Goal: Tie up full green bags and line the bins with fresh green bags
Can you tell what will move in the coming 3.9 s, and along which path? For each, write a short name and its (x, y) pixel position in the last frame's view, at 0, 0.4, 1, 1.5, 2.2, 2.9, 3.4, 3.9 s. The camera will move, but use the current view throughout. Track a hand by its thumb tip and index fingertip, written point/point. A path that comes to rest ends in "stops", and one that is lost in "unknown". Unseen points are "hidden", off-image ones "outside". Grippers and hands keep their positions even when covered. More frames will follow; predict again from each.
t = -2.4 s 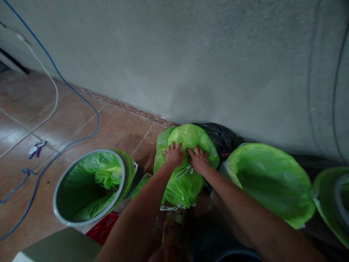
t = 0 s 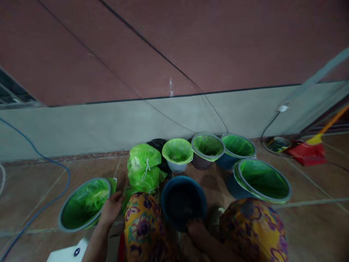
empty green bin liner: (129, 196) (129, 196) (131, 202) (126, 206) (127, 185) (165, 197) (186, 192) (188, 189)
right hand: (191, 232)/(186, 230) (198, 217)/(191, 217) (192, 219)/(189, 217) (171, 188)/(169, 187) (131, 163)/(132, 162) (208, 182)/(207, 162) (242, 170)/(238, 167) unknown

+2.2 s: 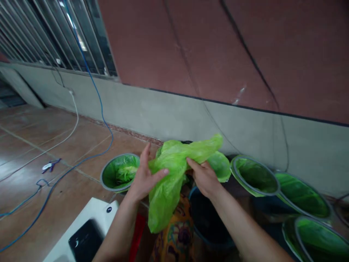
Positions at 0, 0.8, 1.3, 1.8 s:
empty green bin liner: (172, 175) (216, 213) (236, 219) (238, 217)
left hand: (170, 174)/(155, 146) (218, 219)/(208, 202) (194, 198)/(192, 195) (189, 199)/(189, 198)
right hand: (193, 157)/(190, 156) (317, 238)/(306, 205) outside/(346, 235) unknown

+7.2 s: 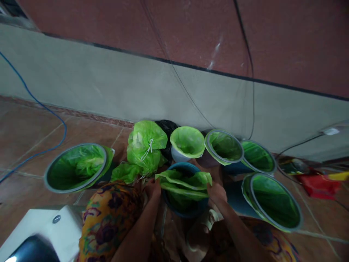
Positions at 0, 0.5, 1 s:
empty green bin liner: (184, 186) (187, 196) (182, 195)

